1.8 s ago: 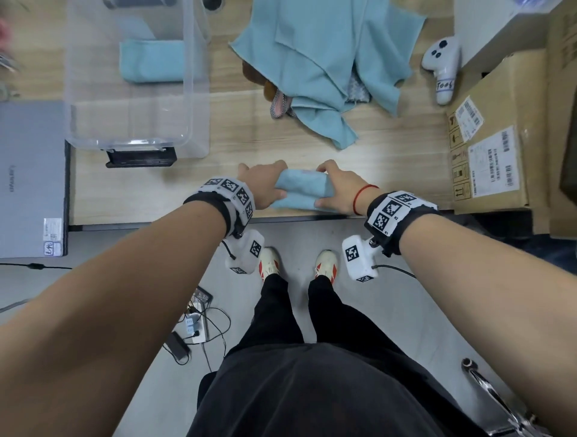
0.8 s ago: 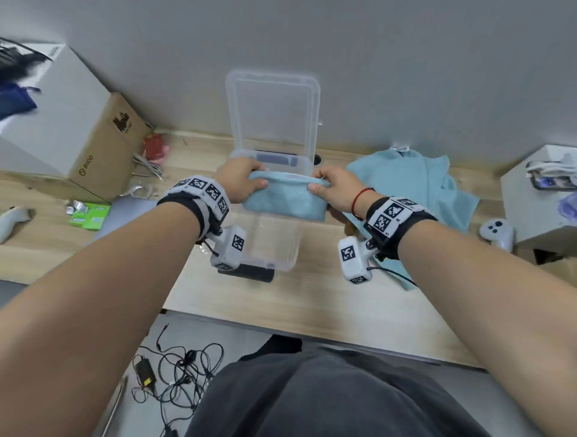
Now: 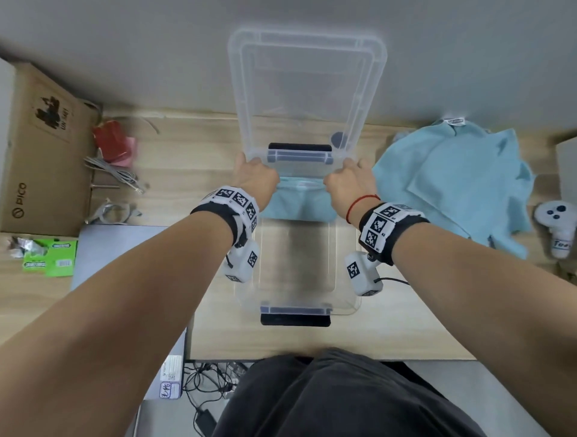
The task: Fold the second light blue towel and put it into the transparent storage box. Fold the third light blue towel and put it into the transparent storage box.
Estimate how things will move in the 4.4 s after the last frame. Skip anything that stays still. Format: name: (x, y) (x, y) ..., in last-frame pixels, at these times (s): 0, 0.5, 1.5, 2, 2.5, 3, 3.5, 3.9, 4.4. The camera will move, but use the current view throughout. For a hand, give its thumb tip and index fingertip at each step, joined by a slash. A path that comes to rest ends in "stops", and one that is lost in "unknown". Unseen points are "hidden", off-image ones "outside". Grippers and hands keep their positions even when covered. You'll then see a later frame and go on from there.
light blue towel: (448, 176) (448, 176) (448, 176) (448, 176) (486, 198) (506, 184) (460, 303) (485, 307) outside
left hand: (264, 185)/(266, 193) (274, 205)/(290, 208) (327, 160)/(337, 165) (426, 202)/(430, 191) (510, 168)/(497, 157) outside (478, 275)/(464, 301) (443, 267)/(445, 274) outside/(538, 269)
right hand: (345, 191)/(335, 194) (314, 203)/(306, 202) (392, 159)/(378, 157) (452, 238)/(479, 185) (537, 161)/(526, 158) (508, 216)/(529, 219) (542, 306)/(530, 304) outside outside

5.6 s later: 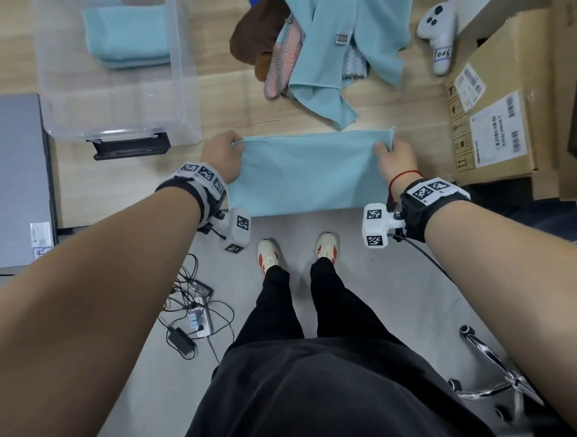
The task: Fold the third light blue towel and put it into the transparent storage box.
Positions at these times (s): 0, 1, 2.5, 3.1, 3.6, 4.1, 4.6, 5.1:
light blue towel: (311, 173) (319, 168) (271, 154) (272, 157) (270, 158) (278, 166) (278, 158) (276, 155)
left hand: (237, 143)/(240, 146) (258, 141)/(268, 124) (234, 149)/(246, 159) (248, 176)/(239, 162) (239, 175)/(226, 158) (268, 184)/(270, 174) (257, 175)/(253, 167) (244, 145)/(242, 159)
right hand: (380, 146)/(372, 153) (369, 148)/(386, 145) (254, 164)/(261, 161) (265, 162)/(267, 160) (292, 199)/(294, 171) (304, 192)/(304, 187) (311, 156)/(308, 154) (305, 143)/(309, 147)

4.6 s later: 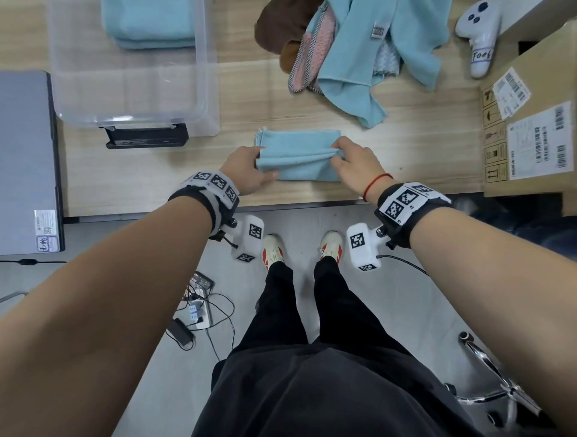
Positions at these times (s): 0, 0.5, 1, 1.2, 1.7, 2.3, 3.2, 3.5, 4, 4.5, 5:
light blue towel: (299, 156) (297, 152) (296, 151) (298, 153) (312, 155) (308, 57) outside outside outside outside outside
left hand: (277, 173)/(273, 164) (265, 141)/(261, 155) (265, 136)/(245, 143) (279, 138)/(255, 136) (302, 121)/(293, 126) outside outside outside outside (98, 3)/outside (116, 23)/(121, 4)
right hand: (336, 157)/(332, 154) (329, 142)/(334, 146) (331, 138)/(339, 132) (332, 140)/(330, 133) (333, 163)/(321, 131) (350, 55)/(360, 68) outside outside outside (195, 14)/(183, 3) (166, 13)/outside

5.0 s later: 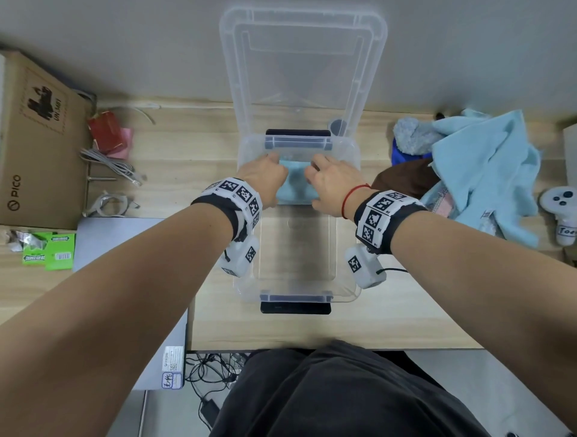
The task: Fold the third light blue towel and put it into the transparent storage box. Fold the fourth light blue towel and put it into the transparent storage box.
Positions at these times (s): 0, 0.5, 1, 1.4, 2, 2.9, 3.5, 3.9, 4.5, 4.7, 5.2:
light blue towel: (481, 166) (481, 166) (481, 166) (481, 166) (482, 176) (512, 218) (465, 303) (511, 283) (558, 238) outside (473, 275)
left hand: (272, 199)/(275, 182) (274, 183)/(268, 184) (342, 148)/(334, 153) (455, 179)/(451, 182) (497, 210)/(490, 206) (479, 233)/(491, 176) (500, 295)/(481, 269) (473, 318)/(437, 280) outside/(567, 209) outside (430, 288)/(403, 304)
right hand: (318, 197)/(313, 181) (344, 184)/(337, 184) (409, 150)/(404, 150) (501, 190)/(521, 163) (494, 215)/(501, 194) (543, 234)/(552, 202) (557, 324)/outside outside outside outside (552, 317)/(556, 336)

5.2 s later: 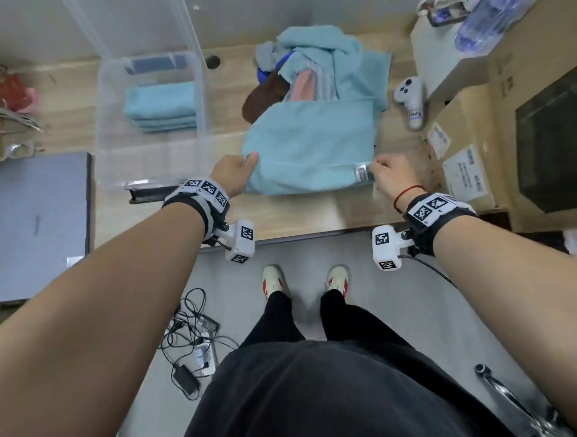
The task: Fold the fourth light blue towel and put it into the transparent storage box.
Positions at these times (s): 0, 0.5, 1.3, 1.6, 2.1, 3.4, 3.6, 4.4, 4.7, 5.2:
light blue towel: (311, 147) (300, 177) (295, 170) (298, 169) (305, 168) (321, 184) (297, 187) (285, 183) (286, 191) (285, 191)
left hand: (256, 151)/(250, 178) (247, 176)/(240, 199) (224, 153)/(229, 164) (227, 152)/(232, 160) (243, 165)/(240, 136) (298, 191)/(303, 186) (266, 198)/(271, 198) (266, 182)/(264, 206) (268, 202)/(257, 209) (264, 208)/(256, 199)
right hand: (373, 166)/(375, 180) (364, 178)/(368, 178) (350, 129)/(353, 136) (354, 131)/(359, 139) (347, 140)/(365, 138) (357, 168)/(352, 166) (317, 165)/(320, 171) (265, 211)/(271, 200) (299, 228)/(298, 200) (309, 215)/(304, 201)

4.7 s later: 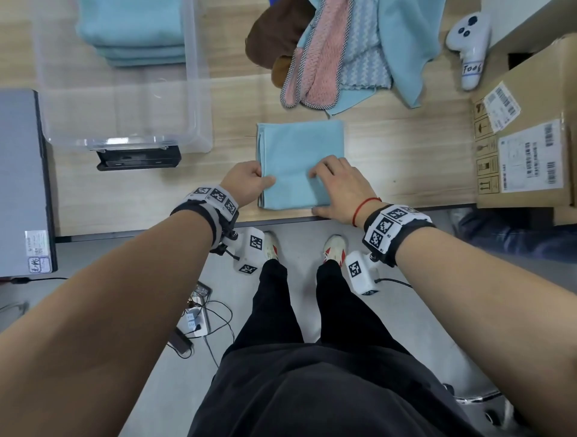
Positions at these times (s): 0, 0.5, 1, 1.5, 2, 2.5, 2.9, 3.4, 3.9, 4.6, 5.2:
light blue towel: (300, 165) (299, 165) (297, 167) (304, 178) (304, 164) (303, 160) (302, 162) (301, 163) (306, 170) (319, 192) (339, 130)
left hand: (279, 178)/(264, 186) (273, 185)/(262, 172) (268, 187)/(269, 147) (300, 196)/(298, 179) (281, 209)/(276, 171) (283, 142)/(271, 167) (271, 141)/(260, 165) (269, 147)/(253, 159) (292, 173)/(277, 148) (298, 193)/(294, 175) (351, 105)/(314, 110)
right hand: (314, 212)/(314, 177) (326, 196)/(321, 179) (327, 208)/(319, 166) (335, 218)/(329, 197) (341, 166)/(345, 168) (335, 141)/(344, 158) (334, 141)/(346, 159) (335, 143)/(336, 138) (340, 155)/(333, 134) (334, 195)/(339, 173) (360, 112)/(374, 117)

